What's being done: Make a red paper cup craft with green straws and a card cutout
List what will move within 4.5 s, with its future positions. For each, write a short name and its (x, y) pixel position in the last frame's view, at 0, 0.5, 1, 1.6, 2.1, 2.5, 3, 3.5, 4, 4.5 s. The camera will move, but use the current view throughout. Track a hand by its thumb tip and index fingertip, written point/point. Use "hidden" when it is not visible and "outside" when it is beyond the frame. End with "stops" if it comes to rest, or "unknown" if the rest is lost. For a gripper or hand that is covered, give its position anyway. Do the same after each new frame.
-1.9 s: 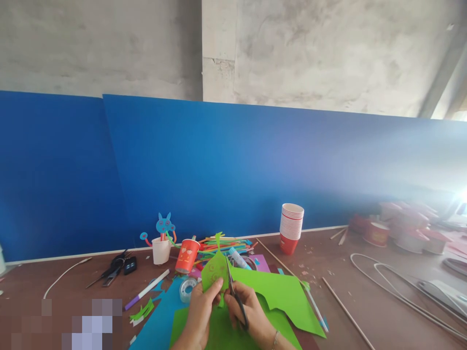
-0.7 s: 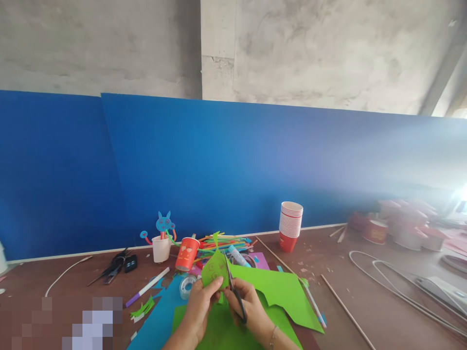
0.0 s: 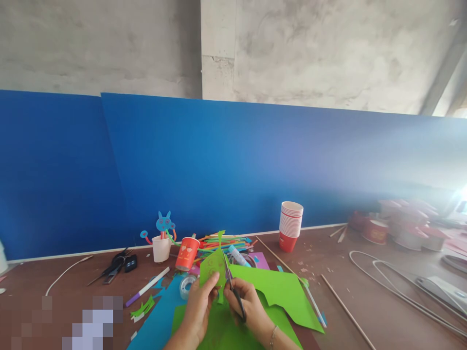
left hand: (220, 273)/(217, 271) (223, 277)/(222, 276) (224, 276)/(222, 274) (224, 276)/(222, 276) (222, 275)/(221, 276) (221, 273)/(219, 271) (223, 274)/(220, 284) (224, 276)/(220, 291) (224, 275)/(220, 292) (224, 272)/(222, 296)

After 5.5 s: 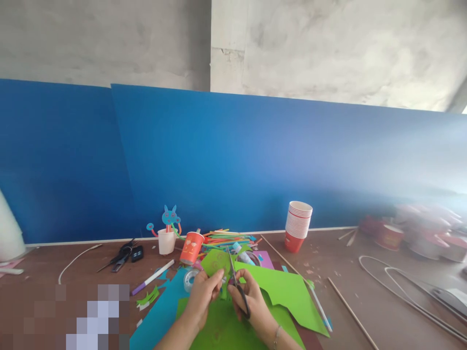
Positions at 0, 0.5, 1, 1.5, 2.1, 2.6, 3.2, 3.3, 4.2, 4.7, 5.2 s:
left hand: (225, 268)/(217, 291) (225, 268)/(214, 289) (222, 266)/(211, 285) (227, 269)/(224, 270) (226, 270)/(223, 276) (222, 265)/(214, 287) (224, 266)/(214, 288) (224, 266)/(213, 288) (224, 269)/(227, 270) (220, 268)/(219, 282) (221, 267)/(224, 273)

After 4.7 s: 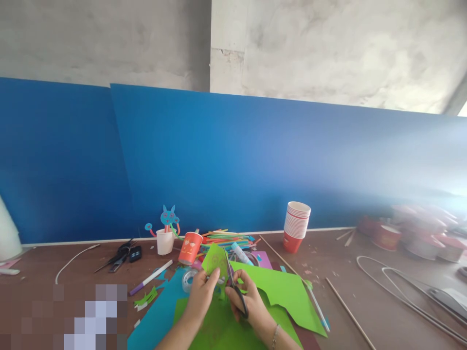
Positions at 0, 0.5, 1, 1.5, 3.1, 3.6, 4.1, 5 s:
left hand: (219, 269)/(218, 282) (220, 267)/(223, 273) (222, 269)/(224, 273) (221, 267)/(220, 277) unknown

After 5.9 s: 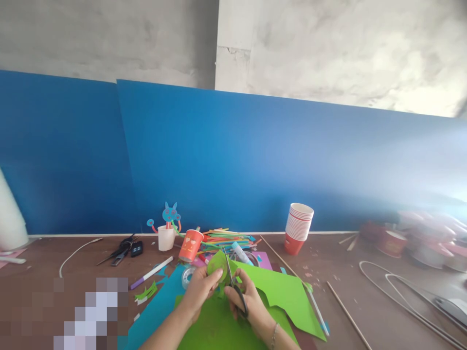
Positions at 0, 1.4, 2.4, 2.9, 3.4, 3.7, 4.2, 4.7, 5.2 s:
small green card cutout: (218, 264) (217, 264) (216, 265) (215, 267) (215, 268) (216, 270) (215, 271) stops
left hand: (225, 267)/(214, 283) (224, 267)/(215, 281) (222, 265)/(217, 278) (223, 266)/(216, 278) (223, 264)/(219, 275) (224, 265)/(224, 274) (223, 267)/(224, 276) (223, 269)/(223, 279) (222, 273)/(219, 283)

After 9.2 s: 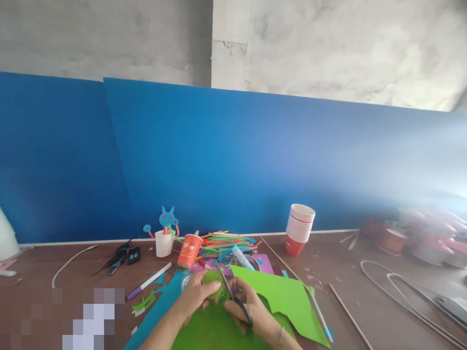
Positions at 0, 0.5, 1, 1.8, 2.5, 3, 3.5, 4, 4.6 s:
black-handled scissors: (233, 297) (233, 298) (232, 297) (232, 299) (241, 284) (238, 286) (240, 284) (243, 281) (249, 277)
small green card cutout: (213, 283) (211, 282) (211, 283) (209, 284) (216, 278) (225, 278) (223, 276) (234, 286) (238, 276)
left hand: (223, 281)/(220, 286) (220, 278)/(218, 283) (220, 280)/(219, 281) (219, 283)/(219, 282) (222, 281)/(222, 277) (228, 280)/(229, 282) (225, 279)/(226, 280) (207, 305)/(206, 309) (227, 315)/(227, 306)
right hand: (222, 304)/(228, 293) (222, 306)/(227, 295) (221, 307)/(227, 294) (221, 308)/(227, 295) (232, 285)/(232, 279) (226, 290)/(232, 295) (227, 286)/(232, 295) (231, 281)/(235, 288) (237, 280)/(240, 283)

